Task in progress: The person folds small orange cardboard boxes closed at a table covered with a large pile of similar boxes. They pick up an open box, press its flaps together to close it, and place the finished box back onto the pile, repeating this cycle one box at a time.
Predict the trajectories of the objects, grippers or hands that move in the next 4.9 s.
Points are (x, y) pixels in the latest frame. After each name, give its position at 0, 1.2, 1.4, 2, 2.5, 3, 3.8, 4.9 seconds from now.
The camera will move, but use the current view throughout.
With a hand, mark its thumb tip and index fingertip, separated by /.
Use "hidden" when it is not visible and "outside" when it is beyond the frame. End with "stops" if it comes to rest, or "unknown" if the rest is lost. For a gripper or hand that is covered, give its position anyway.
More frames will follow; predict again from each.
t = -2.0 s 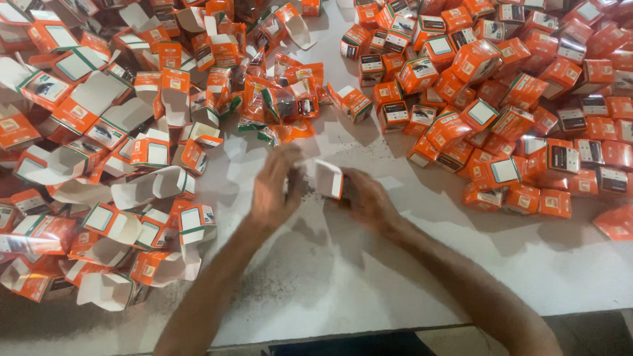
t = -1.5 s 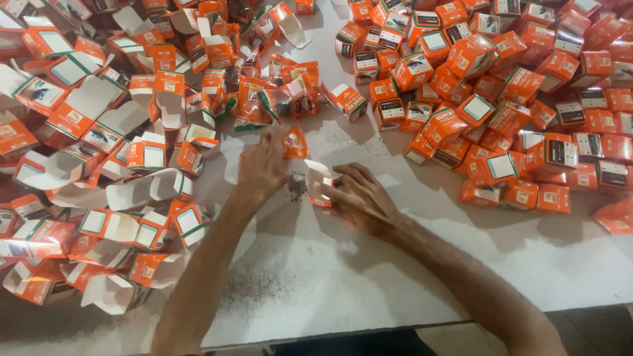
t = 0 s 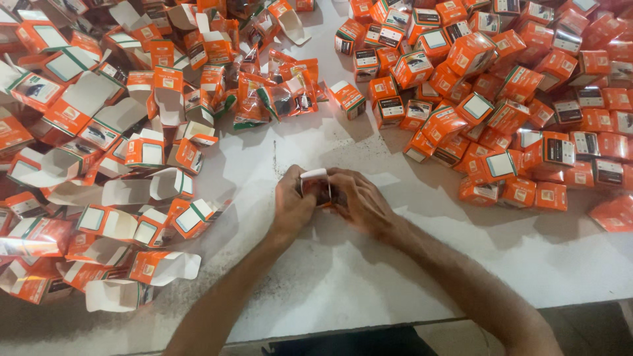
small orange cardboard box: (316, 188) (326, 191) (327, 191) (439, 73) hidden hidden hidden hidden
small orange cardboard box: (347, 98) (347, 98) (347, 98) (354, 102) (362, 152) (337, 181) (330, 183) (329, 186)
orange plastic packet: (288, 99) (288, 99) (288, 99) (288, 99) (307, 101) (302, 156) (334, 186) hidden
left hand: (316, 184)/(314, 182) (320, 202)/(320, 192) (319, 206)/(319, 197) (350, 128)/(350, 90) (316, 133)/(328, 98) (303, 168)/(302, 154) (326, 179)/(319, 166) (327, 202)/(328, 179)
right hand: (324, 208)/(329, 177) (327, 208)/(334, 182) (327, 209)/(333, 180) (367, 159)/(396, 121) (358, 172)/(368, 139) (343, 199)/(344, 170) (336, 204)/(339, 167) (339, 201)/(342, 177)

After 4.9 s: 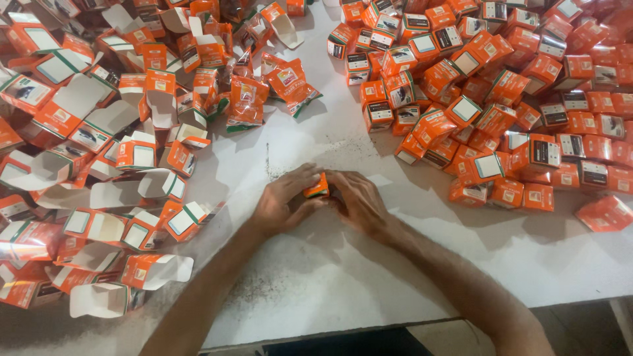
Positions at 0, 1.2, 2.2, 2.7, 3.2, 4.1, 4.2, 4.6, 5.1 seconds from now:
small orange cardboard box: (316, 186) (401, 115) hidden hidden hidden hidden hidden hidden hidden
small orange cardboard box: (184, 220) (216, 210) (316, 190) (324, 194) (319, 194) (313, 189) (313, 189) (314, 190) (322, 195)
orange plastic packet: (246, 103) (246, 103) (273, 156) (308, 193) (312, 187) hidden hidden hidden hidden
left hand: (315, 202)/(316, 179) (237, 210)/(218, 189) (277, 178)/(278, 154) (308, 203)/(308, 193) (317, 208)/(318, 188) (314, 183)/(309, 184) (310, 190)/(310, 187) (310, 186)/(310, 180) (313, 207)/(311, 200)
right hand: (327, 201)/(329, 176) (315, 200)/(323, 166) (319, 210)/(320, 179) (321, 211)/(318, 182) (323, 214)/(321, 182) (322, 209)/(320, 182) (323, 209)/(317, 184) (320, 208)/(317, 188) (319, 210)/(333, 188)

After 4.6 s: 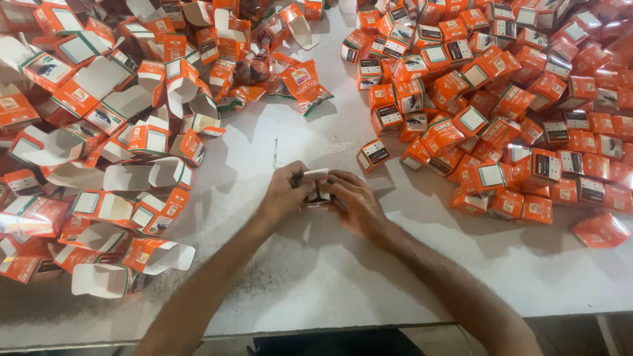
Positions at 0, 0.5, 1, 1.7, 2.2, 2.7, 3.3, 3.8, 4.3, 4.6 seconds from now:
small orange cardboard box: (318, 188) (325, 192) (328, 181) hidden hidden hidden hidden hidden hidden hidden
small orange cardboard box: (188, 148) (188, 148) (188, 148) (349, 168) (339, 172) (324, 175) (320, 181) (320, 182) (325, 183) (330, 183)
orange plastic packet: (305, 86) (305, 86) (305, 86) (305, 86) (318, 127) (320, 180) (319, 182) hidden hidden hidden
left hand: (314, 183)/(315, 177) (316, 203)/(315, 197) (309, 201)/(306, 183) (335, 134)/(337, 125) (313, 134)/(322, 116) (317, 196)/(320, 185) (316, 180)/(313, 168) (315, 181)/(321, 173) (318, 186)/(326, 171) (320, 194)/(325, 184)
right hand: (323, 205)/(322, 185) (321, 207)/(337, 186) (335, 184)/(335, 156) (337, 183)/(355, 147) (335, 187)/(348, 156) (332, 195)/(333, 167) (330, 201)/(334, 167) (332, 198)/(330, 171) (337, 199)/(336, 172) (334, 199)/(342, 173)

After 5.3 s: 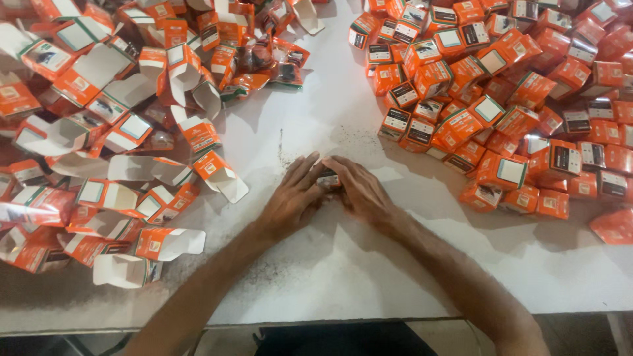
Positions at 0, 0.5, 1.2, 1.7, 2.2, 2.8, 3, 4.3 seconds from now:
small orange cardboard box: (329, 180) (413, 92) stops
small orange cardboard box: (218, 173) (273, 165) (328, 168) (334, 176) (327, 170) (319, 177) (321, 177) (362, 126)
orange plastic packet: (246, 84) (246, 84) (279, 130) (334, 184) (324, 172) (320, 179) (320, 180) hidden
left hand: (321, 200)/(324, 190) (277, 177)/(273, 157) (273, 135)/(273, 123) (333, 186)/(321, 177) (322, 180)/(326, 167) (319, 176)/(322, 167) (304, 177)/(320, 166) (249, 171)/(251, 135)
right hand: (339, 192)/(331, 158) (317, 199)/(330, 149) (334, 187)/(336, 156) (334, 189)/(333, 159) (336, 192)/(335, 160) (332, 196)/(334, 163) (333, 197)/(325, 172) (353, 157)/(368, 125)

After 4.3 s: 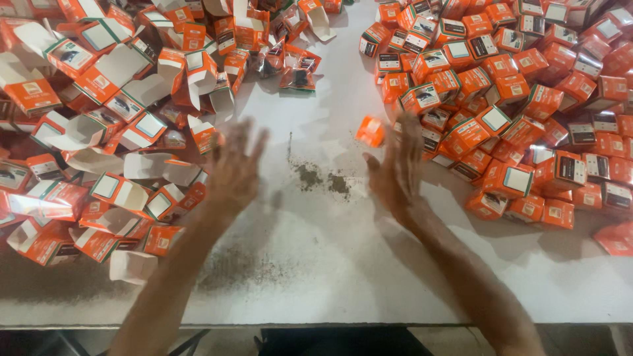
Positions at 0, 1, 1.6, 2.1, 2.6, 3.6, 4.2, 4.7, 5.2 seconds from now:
small orange cardboard box: (371, 131) (369, 98) stops
small orange cardboard box: (205, 135) (348, 163) (338, 180) (331, 176) (333, 173) (336, 180) (406, 109) hidden hidden
small orange cardboard box: (222, 101) (222, 101) (222, 101) (222, 101) (222, 101) (222, 101) (222, 101) (312, 163) (342, 174)
orange plastic packet: (299, 70) (323, 116) (335, 185) (332, 176) (332, 173) hidden hidden hidden hidden
left hand: (259, 172)/(263, 136) (321, 121)/(323, 103) (333, 198)/(335, 175) (325, 173)/(320, 154) (322, 171)/(328, 165) (332, 189)/(329, 182) (265, 121)/(249, 103) (285, 165)/(294, 156) (289, 77)/(281, 64)
right hand: (361, 161)/(377, 129) (350, 173)/(353, 153) (337, 195)/(337, 165) (339, 193)/(343, 166) (337, 193)/(339, 168) (336, 193)/(353, 170) (369, 143)/(405, 113) (346, 188)/(357, 145) (337, 190)/(343, 162)

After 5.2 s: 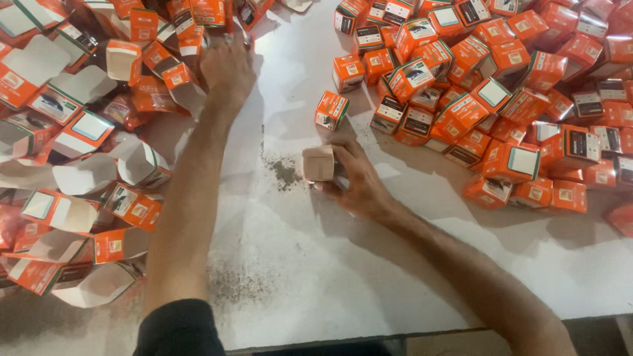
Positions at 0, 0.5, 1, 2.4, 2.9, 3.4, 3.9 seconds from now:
small orange cardboard box: (319, 165) (330, 182) (317, 179) (320, 181) (320, 178) (320, 156) hidden
orange plastic packet: (233, 42) (322, 178) (318, 169) hidden hidden hidden hidden
left hand: (253, 55)/(241, 40) (311, 191)/(319, 175) (311, 173)/(301, 157) (313, 178)/(314, 171) (313, 178)/(310, 172) (303, 191)/(294, 171) (186, 97)/(171, 61)
right hand: (317, 186)/(321, 150) (318, 188)/(321, 159) (318, 195)/(325, 164) (323, 181)/(338, 152) (319, 183)/(332, 149) (319, 167)/(306, 135) (349, 97)/(357, 61)

